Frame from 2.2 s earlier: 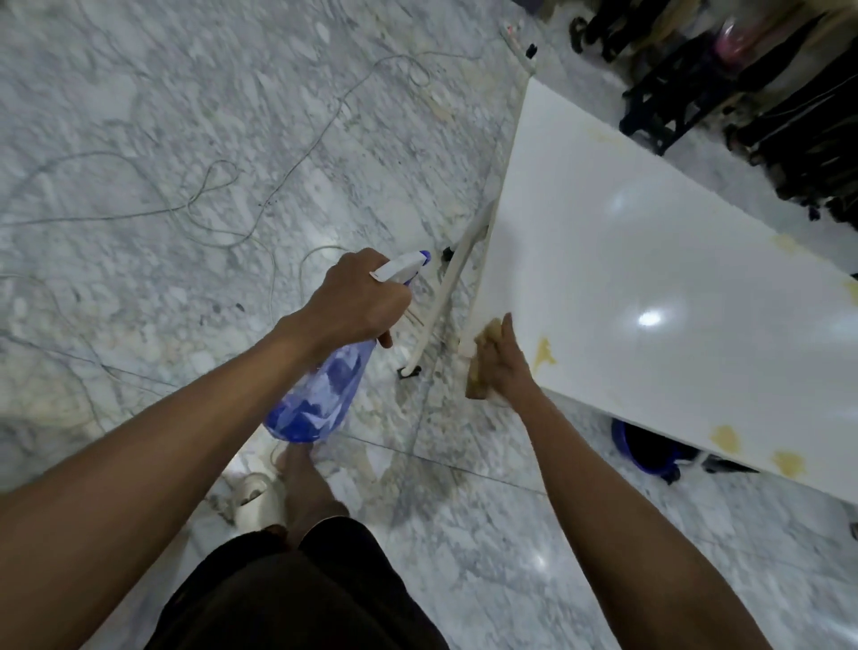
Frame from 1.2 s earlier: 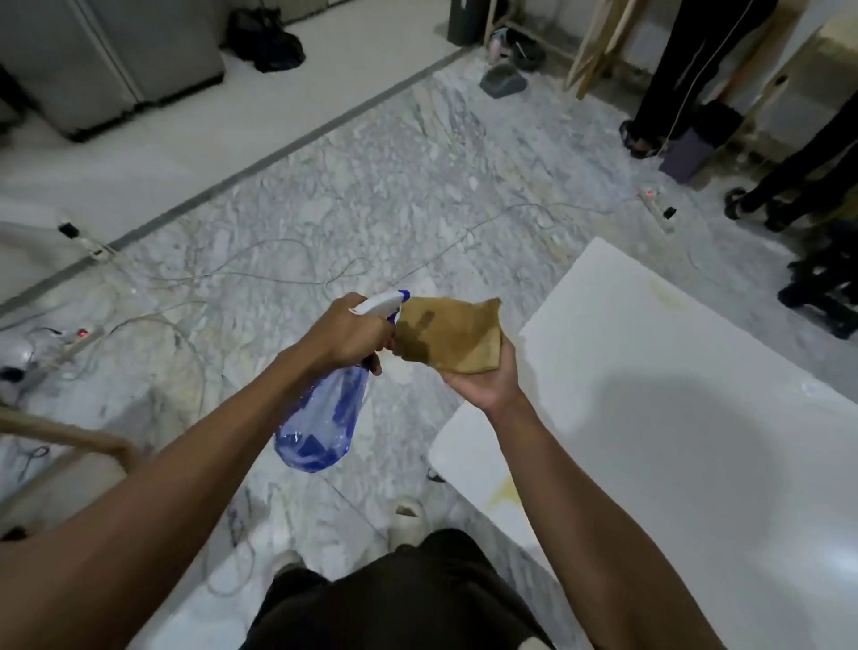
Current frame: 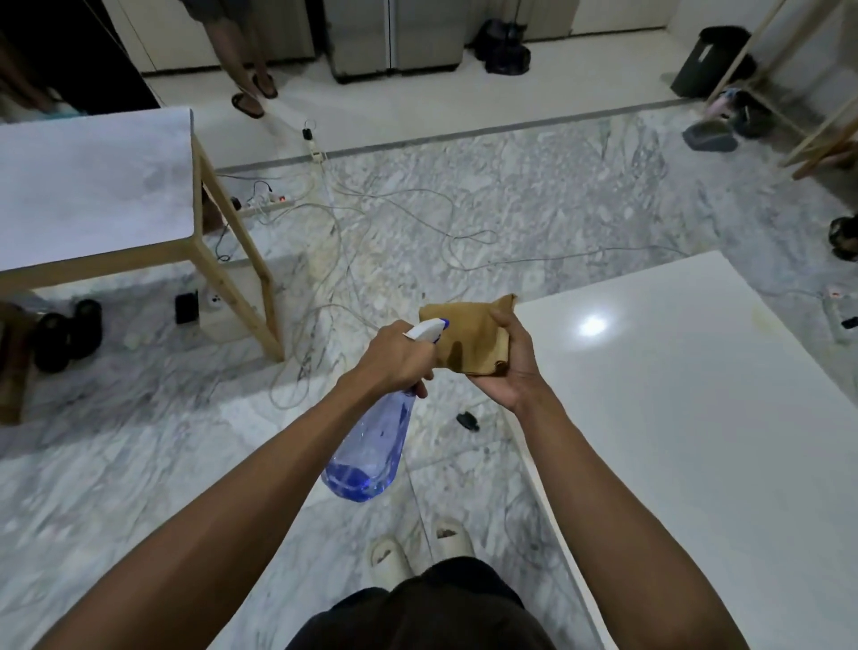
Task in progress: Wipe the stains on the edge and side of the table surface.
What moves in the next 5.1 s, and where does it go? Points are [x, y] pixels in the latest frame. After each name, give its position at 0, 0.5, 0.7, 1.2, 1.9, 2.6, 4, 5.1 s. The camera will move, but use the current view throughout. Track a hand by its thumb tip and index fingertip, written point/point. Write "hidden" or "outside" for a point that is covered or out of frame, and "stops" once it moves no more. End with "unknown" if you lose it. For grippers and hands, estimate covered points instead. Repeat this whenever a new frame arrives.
blue spray bottle with white nozzle: [382, 422] [416, 428] [415, 433] [408, 446] [399, 467] [413, 506] outside outside
folded tan cleaning cloth: [468, 336] [572, 323] [524, 276] [484, 310] [501, 320] [507, 335] [616, 579] outside
left hand: [431, 350]/[426, 356] [452, 361]/[454, 368] [441, 363]/[440, 375] [423, 383]/[424, 386] [418, 397]/[416, 411] [433, 437]/[437, 441] outside outside
right hand: [487, 306]/[458, 311] [567, 299]/[553, 323] [513, 297]/[516, 269] [489, 320]/[484, 309] [478, 344]/[489, 307] [489, 357]/[480, 337] [591, 621]/[581, 577] outside

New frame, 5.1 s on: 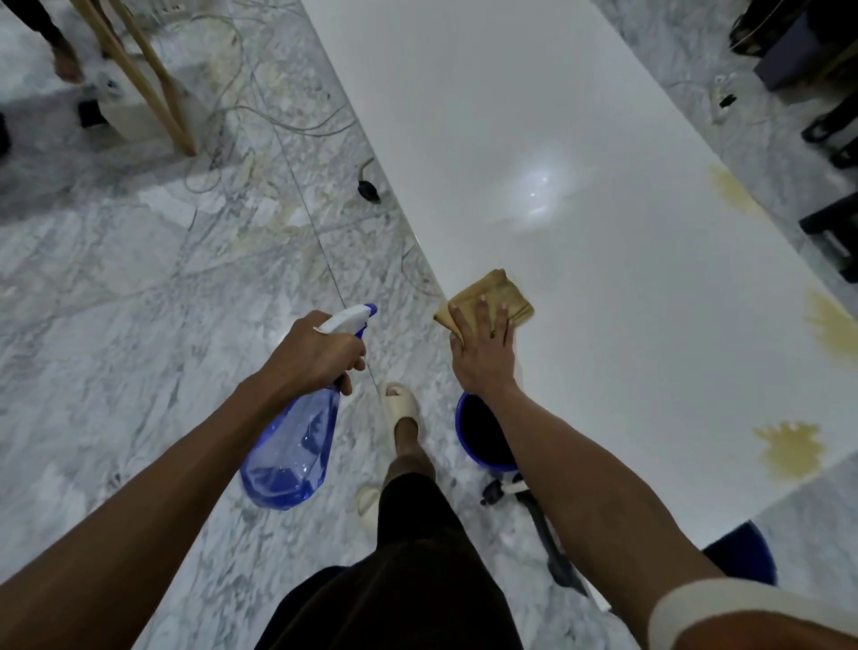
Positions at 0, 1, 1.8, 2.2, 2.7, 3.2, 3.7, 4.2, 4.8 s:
blue spray bottle with white nozzle: [306, 421] [458, 648] outside [491, 642] [310, 292] [274, 35] outside outside outside
folded tan cleaning cloth: [484, 307] [587, 507] outside [662, 535] [464, 204] outside outside outside outside
left hand: [346, 353]/[364, 332] [515, 570]/[544, 508] outside [558, 562]/[563, 557] [379, 215]/[383, 221] outside outside outside outside
right hand: [457, 336]/[457, 309] [557, 545]/[554, 503] outside [751, 518]/[671, 495] [512, 169]/[478, 178] outside outside outside outside

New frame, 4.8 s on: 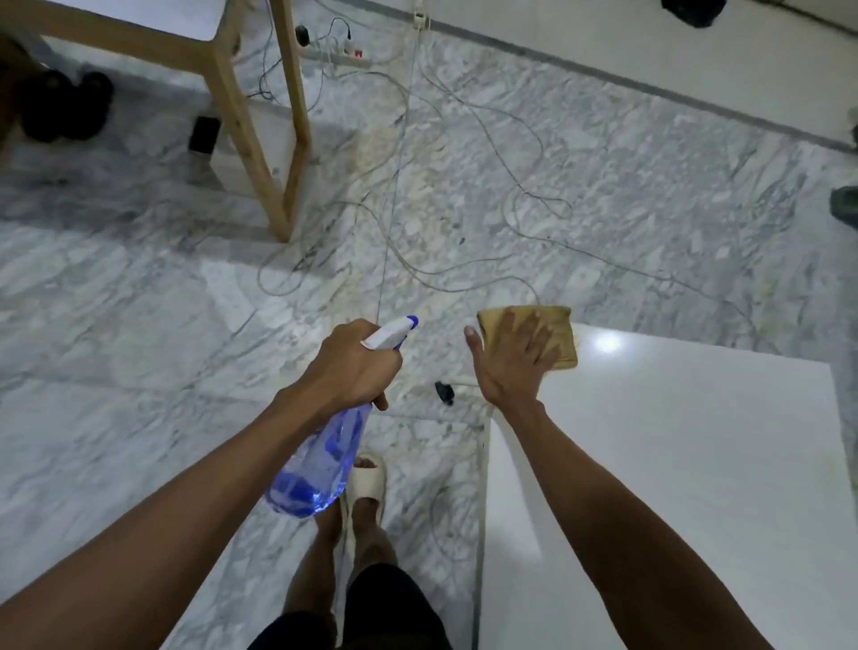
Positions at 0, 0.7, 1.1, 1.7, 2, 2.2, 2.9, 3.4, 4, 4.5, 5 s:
blue spray bottle with white nozzle: [334, 434] [345, 495] [291, 546] [273, 584] [255, 636] outside outside outside outside outside outside
folded tan cleaning cloth: [528, 336] [527, 339] [523, 349] [519, 400] [517, 429] [520, 428] [515, 491] outside outside outside outside
left hand: [389, 354]/[375, 371] [384, 423]/[378, 431] [332, 469]/[324, 478] [317, 501]/[311, 506] [310, 545]/[299, 558] [304, 576]/[297, 585] outside outside outside outside outside
right hand: [472, 332]/[514, 314] [489, 325]/[539, 307] [488, 337]/[535, 322] [486, 396]/[533, 377] [482, 431]/[528, 411] [481, 427]/[529, 408] [475, 497]/[522, 467] outside/[524, 626] outside outside outside

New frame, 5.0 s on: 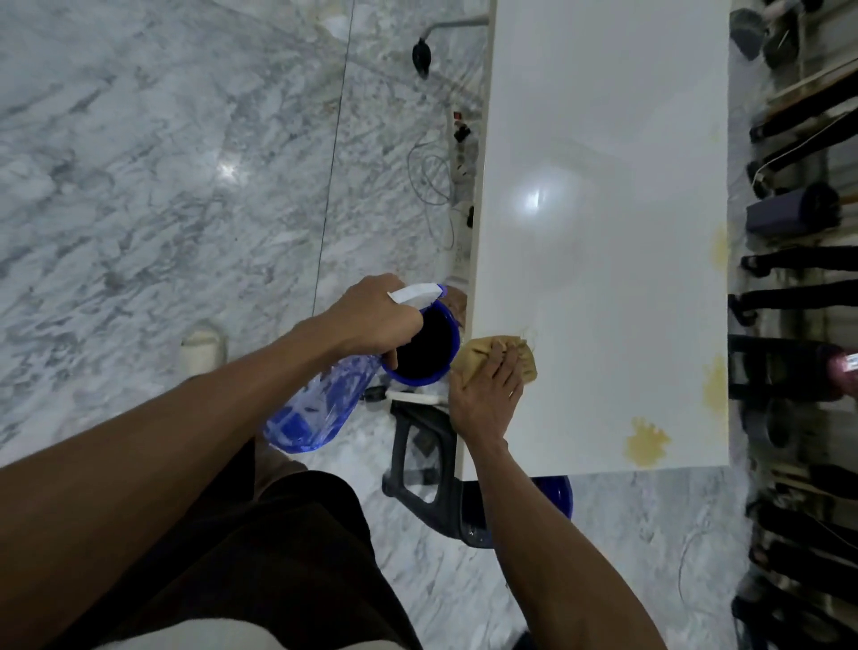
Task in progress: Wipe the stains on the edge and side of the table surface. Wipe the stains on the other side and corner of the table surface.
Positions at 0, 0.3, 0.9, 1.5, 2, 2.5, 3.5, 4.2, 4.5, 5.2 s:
blue spray bottle with white nozzle: [338, 379] [316, 442] [231, 556] [243, 589] [410, 603] [623, 526] [685, 395] [720, 439] [714, 418] [677, 397]
folded tan cleaning cloth: [496, 360] [493, 382] [484, 410] [485, 490] [588, 570] [683, 547] [741, 481] [765, 493] [734, 452] [722, 455]
left hand: [402, 326]/[404, 330] [387, 388]/[385, 390] [310, 480]/[326, 496] [330, 524]/[341, 538] [542, 613]/[507, 551] [735, 537]/[694, 526] [770, 444]/[728, 433] [781, 454]/[749, 445] [767, 430]/[734, 420] [727, 408]/[692, 399]
right hand: [458, 370]/[497, 349] [456, 393]/[495, 371] [457, 418]/[489, 402] [468, 500]/[478, 484] [641, 600]/[594, 542] [735, 557]/[683, 525] [780, 513]/[747, 477] [785, 492]/[752, 481] [722, 445]/[731, 439] [719, 435]/[735, 446]

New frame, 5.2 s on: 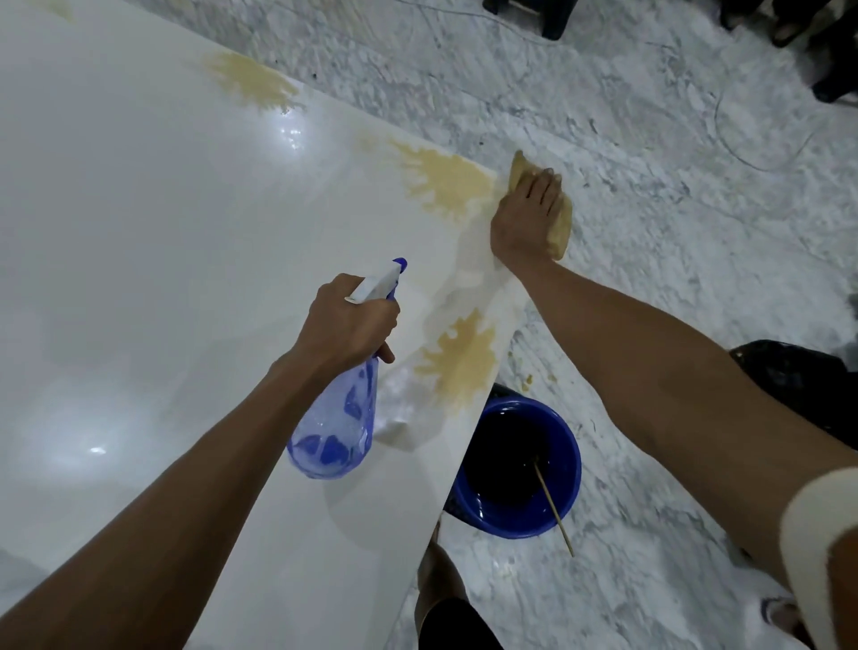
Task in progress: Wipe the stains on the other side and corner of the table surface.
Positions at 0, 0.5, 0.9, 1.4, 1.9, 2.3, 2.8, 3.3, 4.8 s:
blue spray bottle with white nozzle: [343, 389] [322, 432] [290, 490] [250, 597] outside outside outside [381, 627] [457, 433]
folded tan cleaning cloth: [540, 205] [510, 219] [495, 260] [457, 356] [392, 492] [327, 632] outside [501, 427] [525, 213]
left hand: [388, 313]/[382, 322] [369, 355]/[369, 358] [332, 414]/[335, 410] [292, 529]/[300, 506] outside outside outside [448, 521]/[459, 507] [512, 357]/[490, 358]
right hand: [511, 201]/[539, 177] [489, 239]/[486, 206] [476, 284]/[469, 251] [435, 378]/[430, 342] [372, 518]/[364, 474] outside/[293, 632] outside [520, 419]/[498, 403] [488, 236]/[512, 195]

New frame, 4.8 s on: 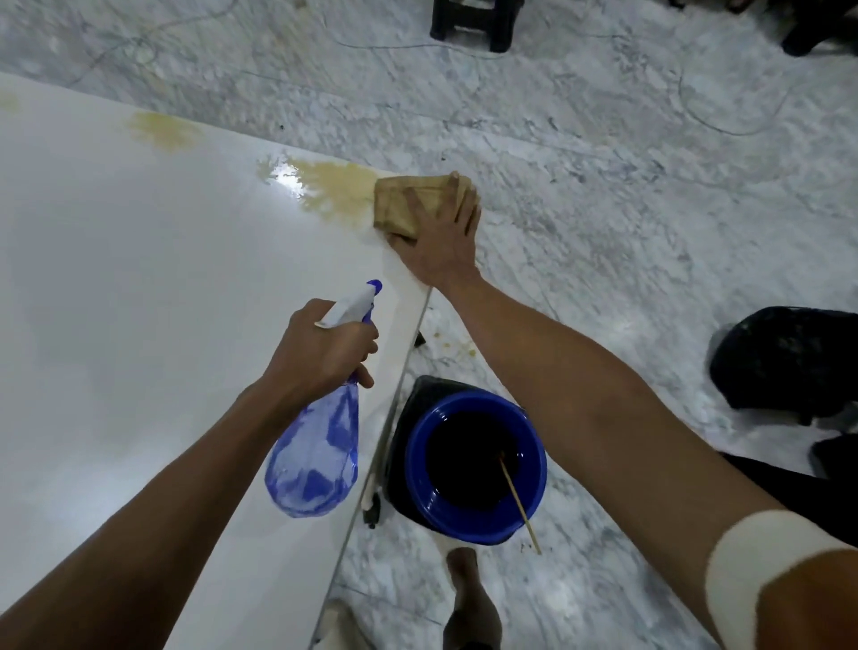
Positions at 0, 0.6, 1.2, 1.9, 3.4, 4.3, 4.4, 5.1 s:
blue spray bottle with white nozzle: [322, 421] [320, 457] [293, 551] outside outside outside [631, 643] [705, 362]
folded tan cleaning cloth: [424, 206] [423, 213] [389, 305] [324, 497] outside [718, 496] [750, 461] [781, 270]
left hand: [364, 337]/[366, 345] [365, 376]/[372, 381] [345, 461]/[355, 467] outside outside [719, 623]/[719, 616] [731, 555]/[716, 521] [793, 273]/[768, 272]
right hand: [389, 234]/[411, 191] [394, 236]/[395, 209] [354, 336]/[357, 308] [275, 538]/[276, 500] outside [790, 451]/[726, 464] [832, 427]/[751, 425] outside/[775, 239]

